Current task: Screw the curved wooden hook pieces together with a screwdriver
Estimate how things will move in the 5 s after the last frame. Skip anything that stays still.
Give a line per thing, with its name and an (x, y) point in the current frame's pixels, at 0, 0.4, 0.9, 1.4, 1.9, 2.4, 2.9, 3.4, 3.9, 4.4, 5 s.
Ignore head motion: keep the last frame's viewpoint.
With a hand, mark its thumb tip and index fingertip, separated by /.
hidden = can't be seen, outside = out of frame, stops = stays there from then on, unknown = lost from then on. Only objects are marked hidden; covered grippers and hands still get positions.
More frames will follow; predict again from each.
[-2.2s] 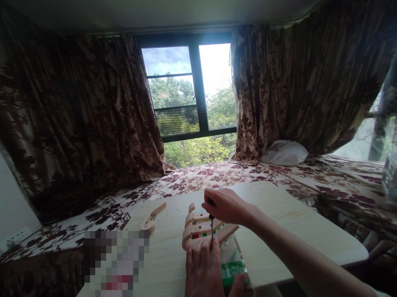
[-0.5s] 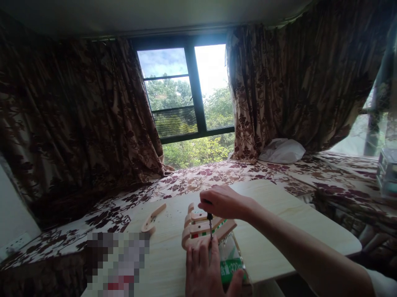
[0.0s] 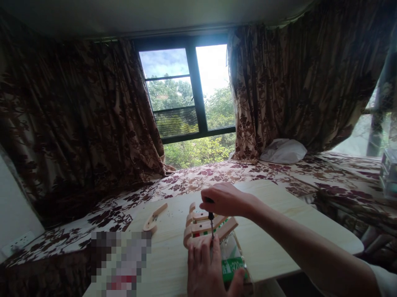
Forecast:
left hand: (237, 267)/(217, 237) (233, 267)/(216, 236) (234, 267)/(217, 236) (234, 268)/(217, 237) (233, 268)/(217, 238) (234, 268)/(218, 237) (233, 267)/(218, 237) (235, 269)/(218, 237) (233, 268)/(217, 237) (231, 271)/(222, 251) (233, 272)/(226, 254)
right hand: (202, 206)/(207, 206) (202, 200)/(208, 204) (203, 202)/(206, 203) (203, 200)/(205, 199) (208, 201)/(208, 198) (206, 202)/(205, 199) (205, 202)/(203, 199) (206, 202)/(203, 199) (208, 206)/(209, 205) (225, 231)/(230, 241) (222, 235)/(226, 240)

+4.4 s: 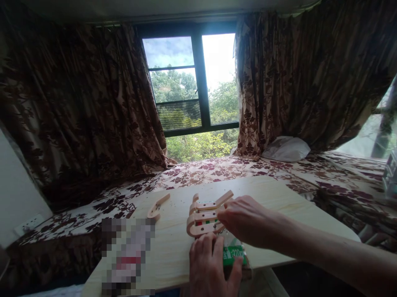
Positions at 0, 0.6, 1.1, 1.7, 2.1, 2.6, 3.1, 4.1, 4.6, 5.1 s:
black-handled screwdriver: hidden hidden hidden (223, 210) (218, 210) (213, 208) (210, 211) (210, 207) (212, 209) (214, 208)
left hand: (232, 257)/(223, 239) (234, 259)/(228, 242) (234, 260)/(228, 244) (233, 251)/(218, 227) (235, 252)/(218, 225) (232, 252)/(218, 225) (223, 246)/(215, 225) (228, 246)/(217, 225) (229, 249)/(218, 225) (230, 249)/(219, 224)
right hand: (228, 221)/(232, 230) (225, 224)/(227, 229) (225, 223)/(226, 227) (227, 214)/(221, 211) (220, 211)/(216, 211) (202, 203)/(204, 197) (207, 201)/(204, 202) (208, 206)/(206, 203) (210, 205)/(206, 204) (215, 207)/(210, 202)

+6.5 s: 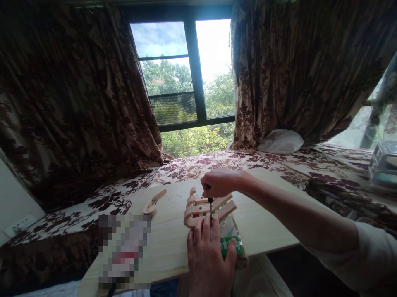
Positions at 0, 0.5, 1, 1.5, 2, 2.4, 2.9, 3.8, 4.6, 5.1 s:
left hand: (228, 240)/(217, 216) (228, 241)/(217, 216) (228, 240)/(217, 216) (228, 240)/(217, 216) (226, 239)/(215, 216) (223, 237)/(214, 217) (217, 235)/(213, 216) (225, 238)/(216, 217) stops
right hand: (207, 195)/(207, 194) (211, 199)/(207, 197) (208, 194)/(206, 196) (205, 196)/(204, 197) (202, 193)/(202, 194) (202, 192)/(202, 188) (202, 187)/(207, 187) (199, 188)/(202, 190) (204, 184)/(208, 187) (202, 186)/(206, 188)

